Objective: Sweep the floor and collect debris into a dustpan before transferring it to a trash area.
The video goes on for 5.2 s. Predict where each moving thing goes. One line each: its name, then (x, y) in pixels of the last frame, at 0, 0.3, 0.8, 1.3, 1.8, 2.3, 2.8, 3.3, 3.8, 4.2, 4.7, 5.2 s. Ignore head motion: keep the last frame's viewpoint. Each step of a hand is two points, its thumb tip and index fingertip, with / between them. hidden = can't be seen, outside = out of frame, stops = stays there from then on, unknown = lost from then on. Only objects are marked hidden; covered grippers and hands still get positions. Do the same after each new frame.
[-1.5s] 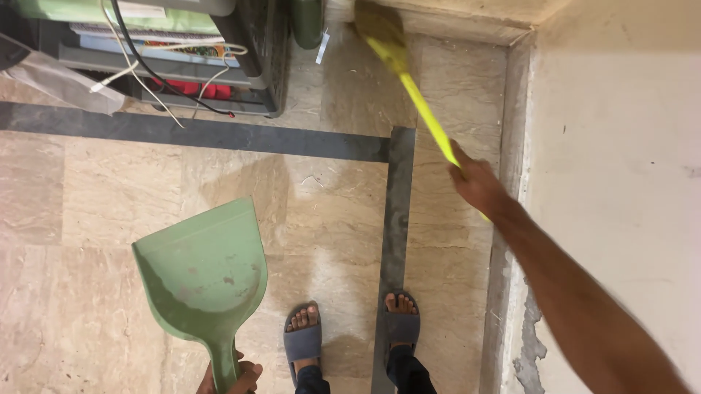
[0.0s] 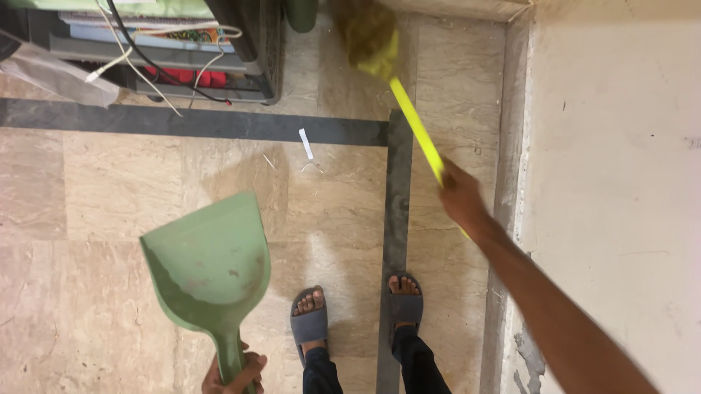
yellow-handled broom: (400, 94) (332, 197) (485, 118) (520, 113) (522, 189) (486, 243) (461, 157) (333, 114) (407, 122) (381, 70) (384, 54) (422, 83)
green plastic dustpan: (210, 269) (198, 272) (205, 276) (197, 261) (220, 254) (205, 271) (209, 268) (197, 271) (185, 268) (190, 274) (188, 274) (182, 282)
left hand: (262, 361)/(246, 347) (256, 362)/(239, 351) (256, 365)/(239, 353) (254, 360)/(236, 343) (264, 361)/(249, 344) (252, 380)/(237, 359) (253, 371)/(237, 356) (249, 367)/(233, 354) (245, 363)/(230, 349) (248, 374)/(234, 357) (247, 372)/(232, 358) (242, 382)/(228, 366)
right hand: (442, 178)/(438, 157) (406, 262)/(399, 240) (477, 176)/(474, 176) (518, 203)/(523, 189) (534, 287)/(543, 265) (485, 338)/(485, 333) (461, 239)/(467, 219) (367, 189)/(370, 165) (445, 210)/(447, 186) (441, 123)/(434, 111) (443, 117)/(438, 100) (477, 164)/(476, 145)

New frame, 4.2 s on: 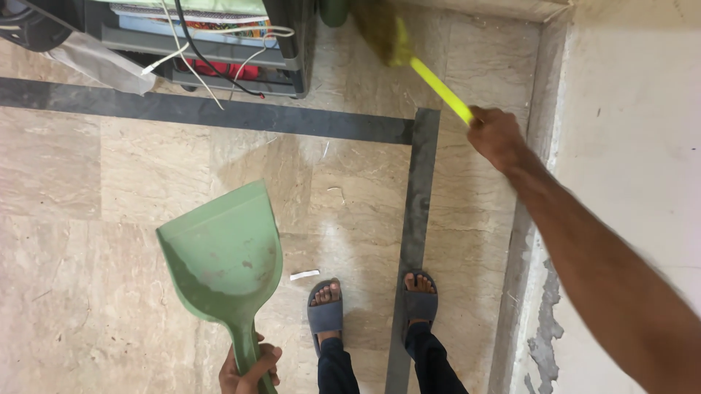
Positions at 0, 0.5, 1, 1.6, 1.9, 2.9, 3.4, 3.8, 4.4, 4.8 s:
yellow-handled broom: (418, 68) (425, 52) (460, 82) (418, 130) (345, 189) (247, 170) (234, 213) (246, 213) (109, 214) (332, 286)
green plastic dustpan: (223, 256) (222, 256) (217, 263) (198, 282) (170, 293) (134, 327) (59, 322) (6, 348) outside (4, 350)
left hand: (275, 354)/(261, 338) (274, 353)/(259, 338) (270, 361)/(256, 345) (251, 385)/(237, 367) outside/(215, 378) outside/(186, 393) outside outside outside outside
right hand: (476, 123)/(469, 111) (480, 118)/(476, 100) (511, 166)/(510, 148) (468, 225)/(470, 194) (402, 266)/(396, 245) (249, 235)/(251, 221) (299, 280)/(298, 255) (273, 300)/(272, 281) (157, 286)/(165, 265) outside/(349, 388)

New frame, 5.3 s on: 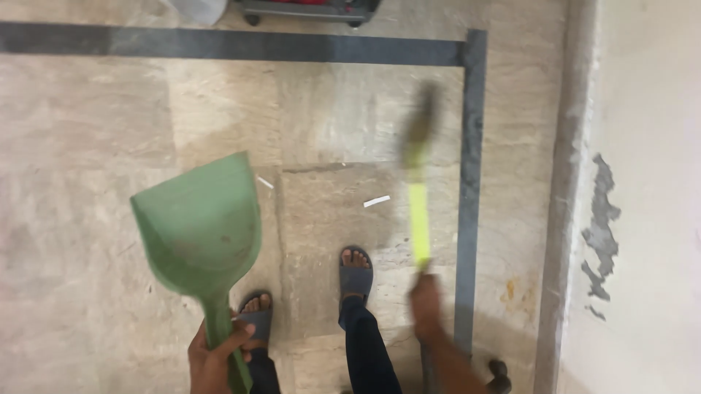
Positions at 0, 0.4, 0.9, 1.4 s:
yellow-handled broom: (417, 188) (285, 207) (486, 332) (292, 289)
green plastic dustpan: (202, 228) (120, 226) (135, 244) (205, 246)
left hand: (249, 331)/(235, 313) (159, 352)/(148, 329) (146, 356)/(131, 332) (203, 362)/(194, 335)
right hand: (429, 291)/(425, 271) (301, 324)/(311, 304) (453, 360)/(448, 361) (311, 393)/(316, 368)

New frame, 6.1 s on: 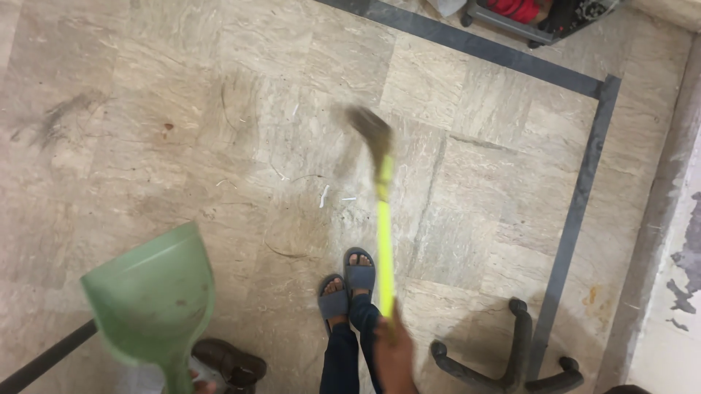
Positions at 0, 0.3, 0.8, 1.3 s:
yellow-handled broom: (383, 210) (425, 267) (296, 229) (220, 286)
green plastic dustpan: (153, 299) (151, 271) (65, 264) (34, 219)
left hand: (217, 377)/(194, 353) (214, 366)/(197, 352) (98, 334)/(87, 320) (67, 332)/(58, 317)
right hand: (384, 320)/(396, 301) (406, 335)/(414, 325) (254, 308)/(276, 296) (161, 331)/(163, 333)

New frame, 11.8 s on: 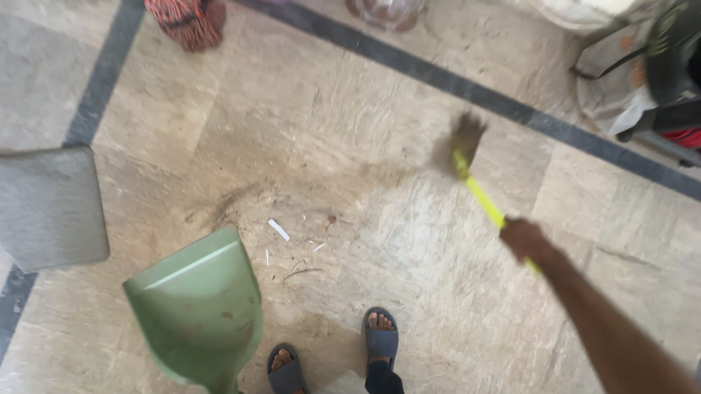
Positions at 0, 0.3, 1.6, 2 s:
yellow-handled broom: (475, 188) (520, 212) outside (389, 152)
green plastic dustpan: hidden (161, 310) outside (319, 148)
right hand: (502, 230)/(504, 222) (554, 300)/(546, 284) outside/(581, 1) (494, 30)/(498, 32)

